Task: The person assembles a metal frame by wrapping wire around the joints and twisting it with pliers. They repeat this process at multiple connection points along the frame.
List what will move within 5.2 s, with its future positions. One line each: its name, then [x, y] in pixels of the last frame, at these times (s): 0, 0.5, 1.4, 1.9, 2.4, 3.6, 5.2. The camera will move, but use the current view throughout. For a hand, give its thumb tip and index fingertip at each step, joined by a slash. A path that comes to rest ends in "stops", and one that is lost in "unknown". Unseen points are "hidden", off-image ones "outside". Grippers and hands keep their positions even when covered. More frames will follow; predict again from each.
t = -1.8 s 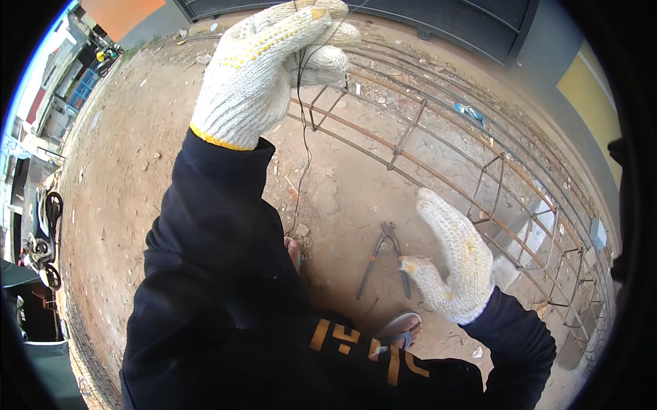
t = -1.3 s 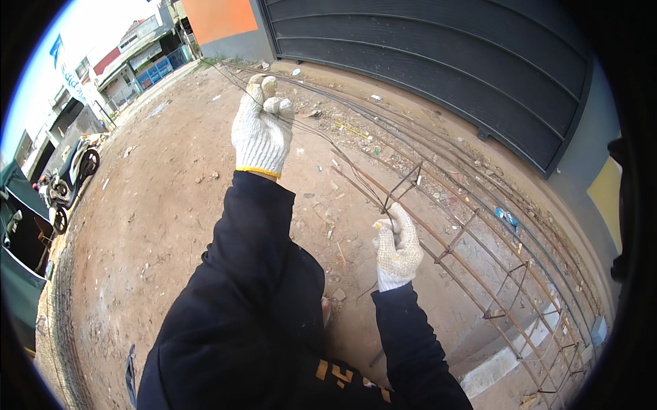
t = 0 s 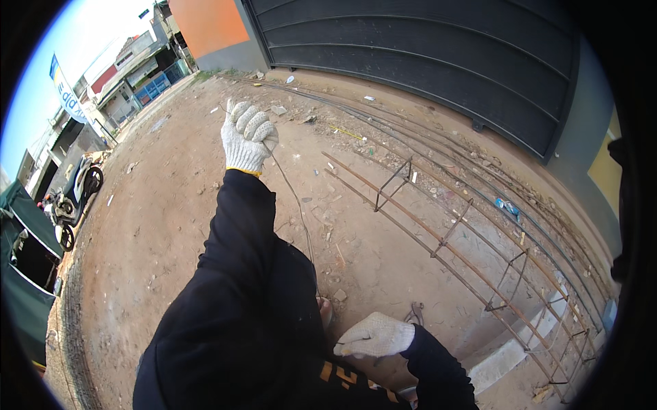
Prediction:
thin dark tie wire: [293, 192] [326, 228] [338, 232] [333, 188] [362, 173] [344, 191] [404, 200]
left hand: [232, 100]/[231, 125] [233, 103]/[232, 124] [257, 100]/[256, 118] [260, 91]/[340, 82] [321, 119]/[337, 119] [276, 110]/[282, 102] [191, 68]/[216, 37]
right hand: [361, 345]/[353, 342] [422, 335]/[401, 338] [376, 312]/[401, 276] [340, 234]/[344, 217] [376, 224]/[382, 210] [378, 277]/[364, 267] [360, 287]/[351, 299]

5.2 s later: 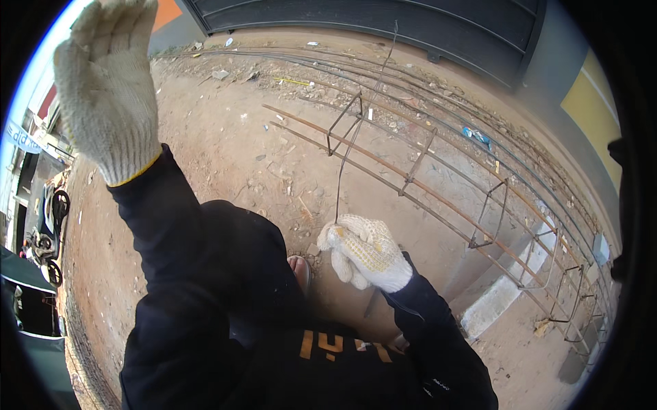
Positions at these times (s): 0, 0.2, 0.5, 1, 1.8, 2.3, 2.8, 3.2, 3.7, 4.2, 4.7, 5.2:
thin dark tie wire: [354, 138] [328, 160] [303, 155] [285, 132] [314, 113] [292, 154] [310, 159] [313, 158] [339, 133] [340, 140] [344, 147] [349, 147]
right hand: [321, 244]/[316, 258] [317, 253]/[309, 261] [302, 275]/[291, 270] [292, 270]/[287, 270] [298, 225]/[294, 209] [347, 147]/[354, 138] [343, 145]/[354, 140] [351, 97]/[345, 83] [364, 110]/[361, 108] [351, 132]/[358, 125] [355, 171]/[353, 160] [354, 194]/[370, 157]

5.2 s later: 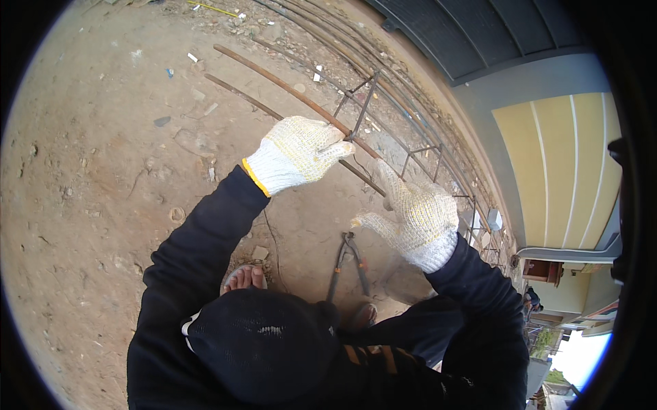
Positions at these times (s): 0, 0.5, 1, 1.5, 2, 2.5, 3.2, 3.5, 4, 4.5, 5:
thin dark tie wire: [351, 143] [355, 143] [356, 130] [350, 152] [350, 140] [350, 144] [351, 150] [350, 148] [356, 150] [350, 140] [356, 138]
left hand: [334, 154]/[344, 145] [320, 149]/[336, 130] [301, 162]/[324, 135] [298, 175]/[323, 150] [332, 157]/[327, 121] [335, 151]/[338, 133] [341, 151]/[338, 140] [338, 153]/[339, 140] [345, 144]/[337, 139] [343, 147]/[333, 143] [348, 148]/[332, 147]
right hand: [368, 216]/[387, 169] [383, 162]/[385, 148] [388, 114]/[395, 107] [364, 191]/[360, 173] [360, 172]/[362, 160] [358, 173]/[359, 160] [356, 181]/[356, 167] [359, 186]/[359, 172] [386, 174]/[398, 155] [359, 160]/[349, 167] [365, 133]/[366, 135]

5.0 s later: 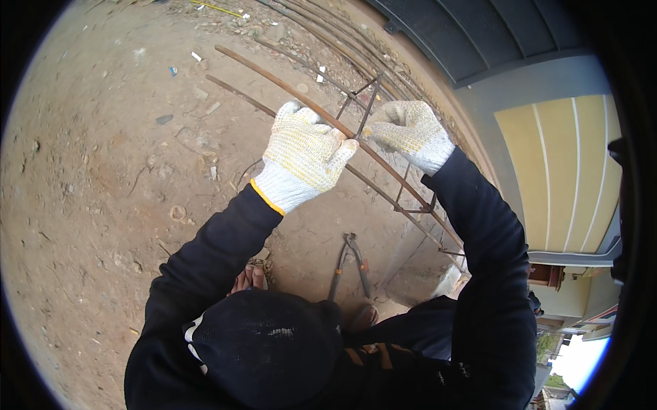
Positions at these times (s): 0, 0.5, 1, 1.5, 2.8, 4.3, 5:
thin dark tie wire: [358, 137] [346, 149] [340, 175] [312, 224] [347, 167] [260, 187] [260, 187]
pliers with grey and orange handles: [350, 260] [350, 260] [350, 260] [350, 260] [350, 260] [326, 254] [351, 260]
left hand: [350, 147]/[335, 147] [331, 166]/[331, 144] [318, 181]/[327, 176] [301, 213]/[322, 223] [327, 174]/[342, 176] [251, 250]/[198, 184] [278, 246]/[291, 234]
right hand: [368, 133]/[368, 135] [355, 156]/[362, 158] [347, 181]/[355, 174] [346, 200]/[353, 194] [387, 195]/[388, 187] [347, 259]/[345, 254] [379, 288]/[377, 288]

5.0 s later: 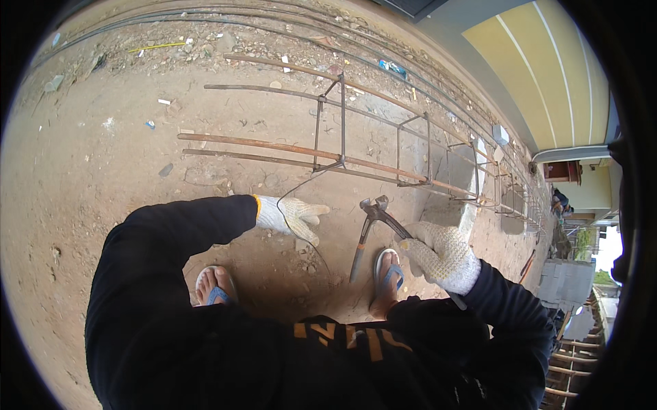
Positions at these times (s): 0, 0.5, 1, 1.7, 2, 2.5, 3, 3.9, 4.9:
pliers with grey and orange handles: [378, 228] [366, 215] [373, 218] [379, 217] [380, 222] [377, 227] [382, 248] [371, 232] [381, 226]
left hand: [313, 236]/[319, 220] [357, 256]/[360, 266] [367, 262]/[377, 265] [372, 262]/[382, 264] [372, 270]/[381, 271] [357, 237]/[379, 236] [380, 159]/[405, 186] [376, 151]/[389, 168] [394, 160]/[404, 179]
right hand: [406, 248]/[406, 246] [393, 229]/[393, 225] [392, 232]/[394, 226] [387, 248]/[397, 230] [360, 293]/[360, 284] [369, 292]/[359, 295] [422, 282]/[401, 270] [454, 403]/[488, 378] [364, 295]/[407, 256]

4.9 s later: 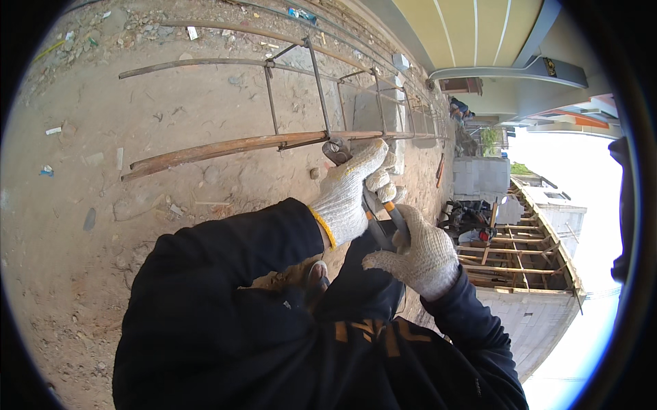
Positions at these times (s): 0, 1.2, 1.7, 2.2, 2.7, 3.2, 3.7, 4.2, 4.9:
left hand: [377, 137]/[389, 155] [379, 162]/[383, 170] [386, 177]/[375, 182] [390, 186]/[380, 187] [390, 189]/[378, 176] [394, 194]/[390, 180] [382, 161]/[391, 169] [381, 165]/[375, 177] [382, 170]/[390, 168]
right hand: [376, 263]/[396, 217] [372, 243]/[385, 200] [378, 253]/[378, 230] [381, 242]/[386, 208] [381, 237]/[384, 212] [388, 237]/[410, 199] [388, 265]/[383, 260] [390, 245]/[366, 257] [401, 243]/[428, 210]

